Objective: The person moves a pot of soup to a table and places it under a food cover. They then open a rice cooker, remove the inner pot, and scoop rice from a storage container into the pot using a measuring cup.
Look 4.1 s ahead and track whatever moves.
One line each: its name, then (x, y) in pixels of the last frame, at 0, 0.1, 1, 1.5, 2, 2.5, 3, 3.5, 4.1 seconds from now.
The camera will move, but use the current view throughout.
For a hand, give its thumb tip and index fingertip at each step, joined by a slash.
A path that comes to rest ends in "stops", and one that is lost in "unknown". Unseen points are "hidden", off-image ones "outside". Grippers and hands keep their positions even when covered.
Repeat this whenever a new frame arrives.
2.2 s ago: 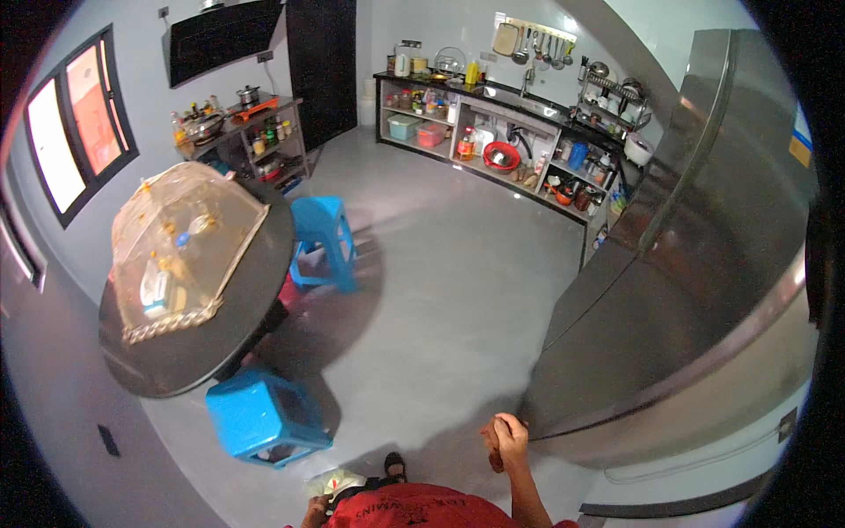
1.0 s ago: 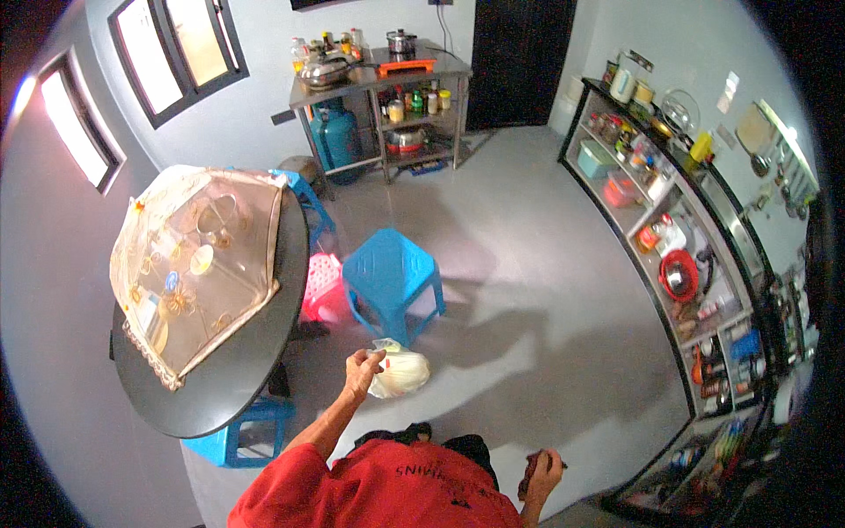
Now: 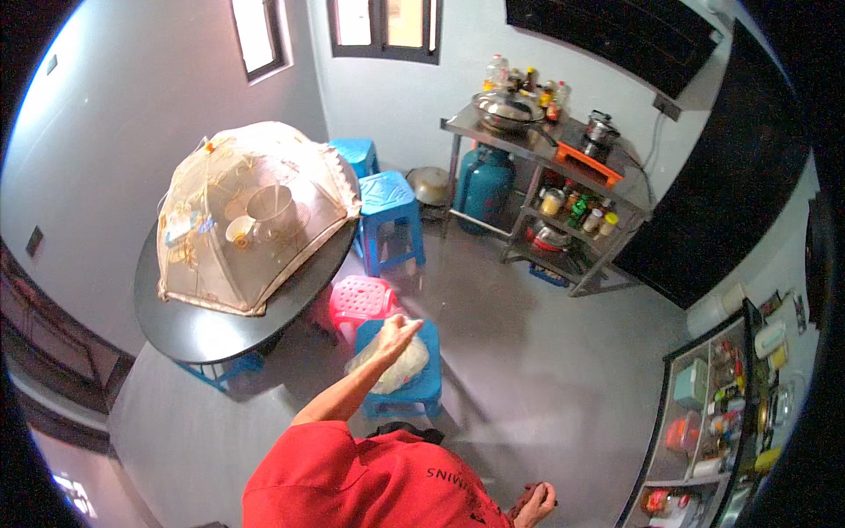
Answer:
plastic bag of cabbage: (393, 364) (387, 355) (401, 344) (421, 349) hidden hidden hidden hidden hidden
brown cloth: (524, 502) (535, 489) (569, 459) (584, 448) (662, 448) (702, 433) (744, 450) (740, 461) (739, 459)
left hand: (419, 322)/(410, 330) (426, 328)/(417, 335) (410, 366)/(388, 350) (490, 349)/(490, 331) (621, 401)/(619, 396) (671, 377)/(670, 375) (728, 399)/(728, 397) (753, 386)/(753, 382) (748, 385)/(748, 383)
right hand: (541, 485)/(542, 482) (549, 473)/(549, 470) (582, 440)/(581, 440) (599, 439)/(597, 440) (668, 439)/(673, 436) (709, 431)/(708, 434) (745, 451)/(748, 454) (737, 459)/(742, 461) (736, 460)/(742, 459)

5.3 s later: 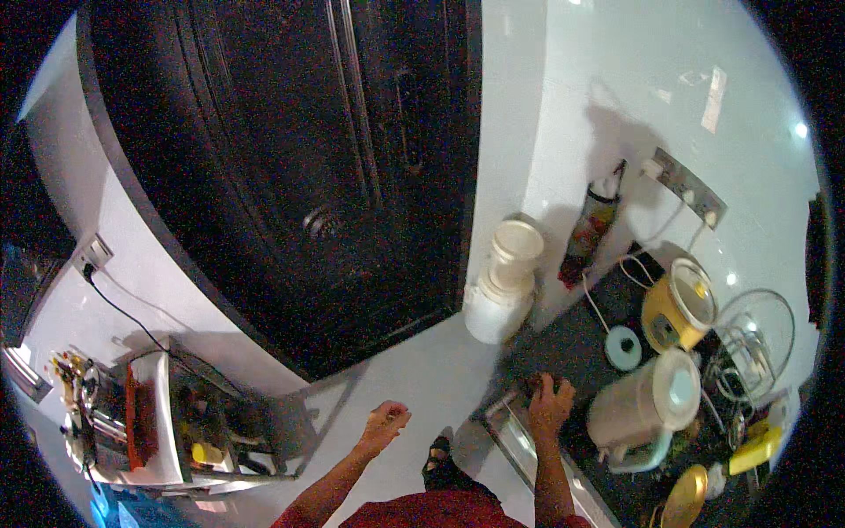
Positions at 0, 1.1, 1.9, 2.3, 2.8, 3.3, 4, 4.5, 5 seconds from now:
dark metal door: (297, 172) (307, 121) (343, 92) (325, 91) (312, 87) (319, 99) (284, 139) (273, 156) (246, 206)
left hand: (408, 416)/(403, 410) (391, 143)/(379, 134) (442, 118)/(435, 108) (355, 121)/(358, 92) (351, 128)/(351, 101) (352, 119)/(350, 105) (327, 129)/(321, 122) (297, 165)/(289, 153) (266, 217)/(256, 211)
right hand: (539, 390)/(547, 374) (578, 410)/(599, 408) (476, 200)/(480, 187) (457, 208)/(459, 197) (409, 127)/(424, 119) (403, 93)/(408, 93) (370, 98)/(369, 98) (319, 115)/(318, 117) (269, 157)/(268, 158)

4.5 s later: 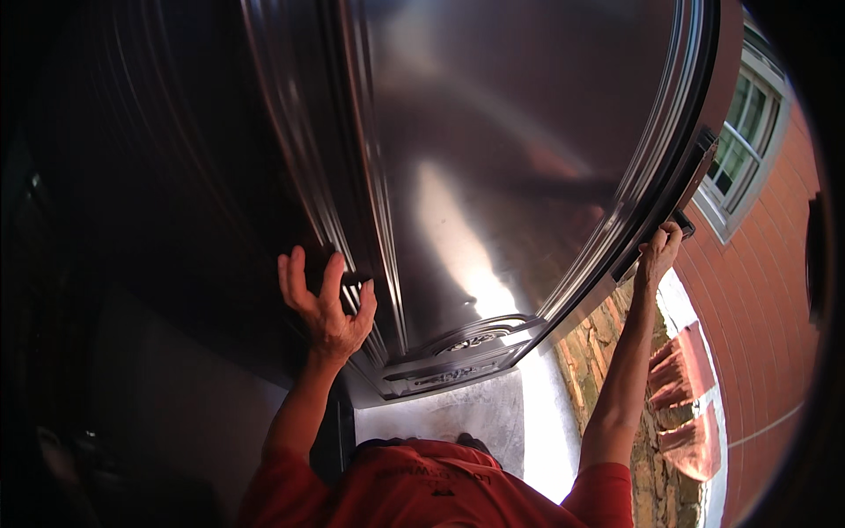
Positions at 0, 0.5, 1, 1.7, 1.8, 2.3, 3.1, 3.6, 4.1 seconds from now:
dark metal door: (488, 172) (419, 163) (395, 138) (331, 168) (323, 171) (312, 218) stops
left hand: (363, 280)/(333, 254) (332, 237)/(319, 218) (333, 200)/(333, 186) (293, 233)/(288, 222) (289, 236)/(286, 224) (302, 263)/(300, 250) (321, 254)/(317, 242) (329, 254)/(325, 241) (332, 248)/(327, 236)
right hand: (663, 227)/(660, 223) (555, 154)/(556, 154) (507, 129)/(509, 129) (425, 131)/(427, 131) (416, 132)/(418, 131) (401, 166)/(406, 162) (403, 160)/(405, 158) (408, 154)/(409, 152) (408, 147)/(410, 144)

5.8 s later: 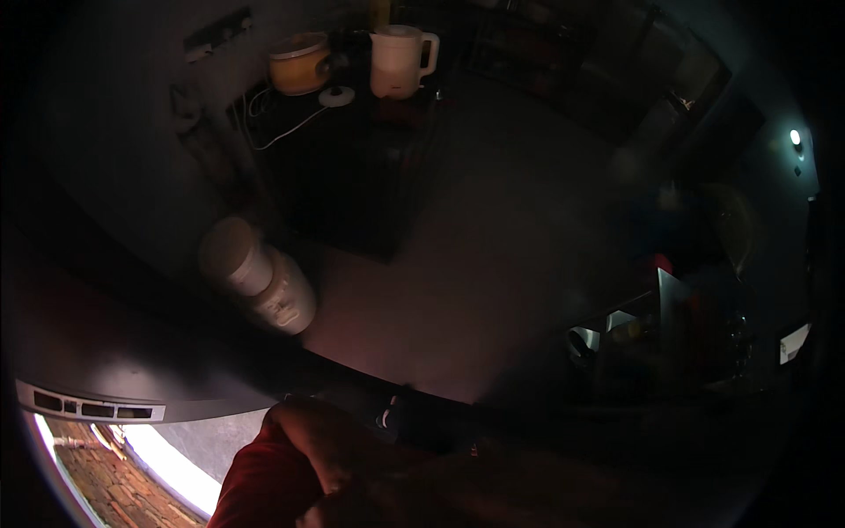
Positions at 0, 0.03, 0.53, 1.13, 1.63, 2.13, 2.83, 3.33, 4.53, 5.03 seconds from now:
brown cloth: (396, 114) (396, 114) (396, 114) (404, 121) (427, 111) (502, 79) (457, 31) (426, 30) (399, 25) (424, 16)
golden pot of soup: hidden hidden (425, 40) (425, 40) (425, 40) (425, 40) (425, 40) (414, 38) (442, 24) (430, 11)
left hand: outside/(534, 527) (498, 524)/(528, 513) (438, 145)/(442, 128) (410, 128)/(401, 116) (432, 119)/(429, 104) (502, 85)/(492, 77) (470, 32)/(454, 26) (419, 42)/(412, 54) (466, 24)/(459, 31) (455, 12)/(446, 20)
right hand: (477, 434)/(477, 436) (478, 429)/(478, 431) (479, 349)/(480, 351) (542, 310)/(539, 315) (547, 182)/(544, 184) (558, 148)/(558, 152) (464, 37)/(457, 30) (432, 35)/(425, 28) (408, 29)/(396, 23) (430, 23)/(424, 23)

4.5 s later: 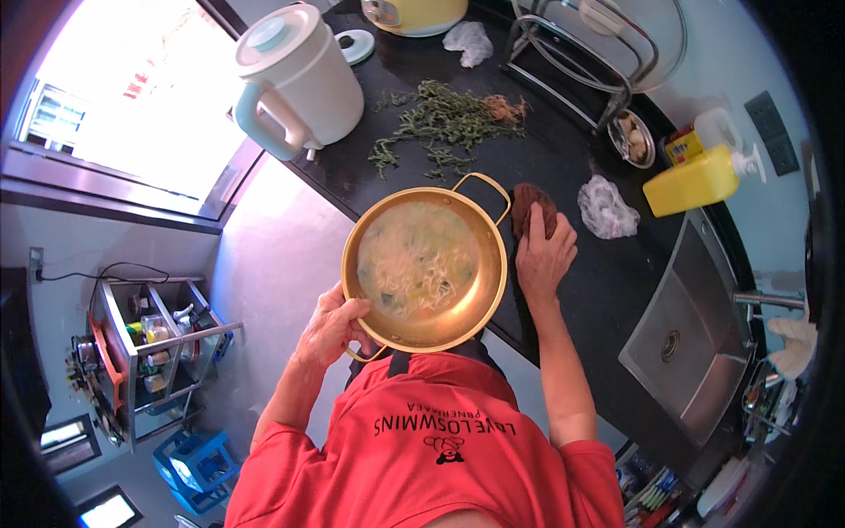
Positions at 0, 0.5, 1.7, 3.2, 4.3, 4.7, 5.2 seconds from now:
brown cloth: (532, 211) (513, 260) (566, 188) (551, 284) outside outside outside
golden pot of soup: (424, 269) (413, 228) (436, 202) (228, 460) outside hidden hidden
left hand: (366, 302)/(374, 286) (352, 270)/(359, 248) (368, 247)/(376, 227) (264, 490)/(263, 472) outside outside unknown
right hand: (529, 234)/(537, 206) (495, 270)/(484, 250) (555, 227)/(563, 190) (545, 302)/(551, 285) (184, 511)/(187, 505) outside outside

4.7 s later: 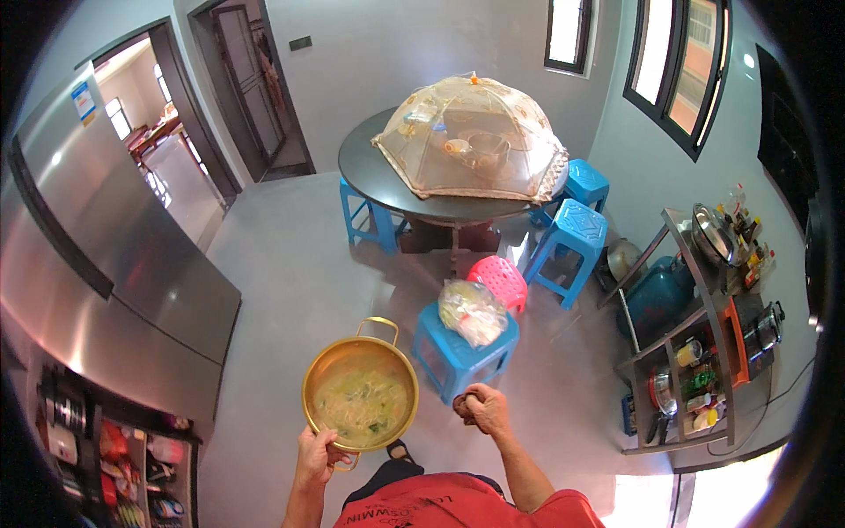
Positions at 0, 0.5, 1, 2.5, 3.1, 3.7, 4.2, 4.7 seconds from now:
brown cloth: (466, 405) (436, 305) (430, 183) (463, 42) (461, 50) (410, 116) (379, 161) (372, 232)
golden pot of soup: (360, 393) (284, 249) (296, 167) (389, 117) (406, 108) (399, 106) stops
mesh food cover: (471, 139) (471, 139) (479, 153) (495, 82) (497, 93) (478, 149) (469, 164) (476, 166)
left hand: (331, 432)/(334, 420) (268, 307)/(272, 300) (274, 217)/(279, 215) (368, 158)/(375, 161) (392, 144)/(402, 148) (387, 136)/(395, 142) (364, 140)/(367, 140) (353, 121)/(353, 119)
right hand: (471, 398)/(467, 396) (437, 292)/(442, 293) (422, 181)/(436, 186) (457, 35)/(464, 42) (462, 42)/(469, 51) (395, 128)/(397, 129) (371, 161)/(377, 160) (366, 232)/(372, 234)

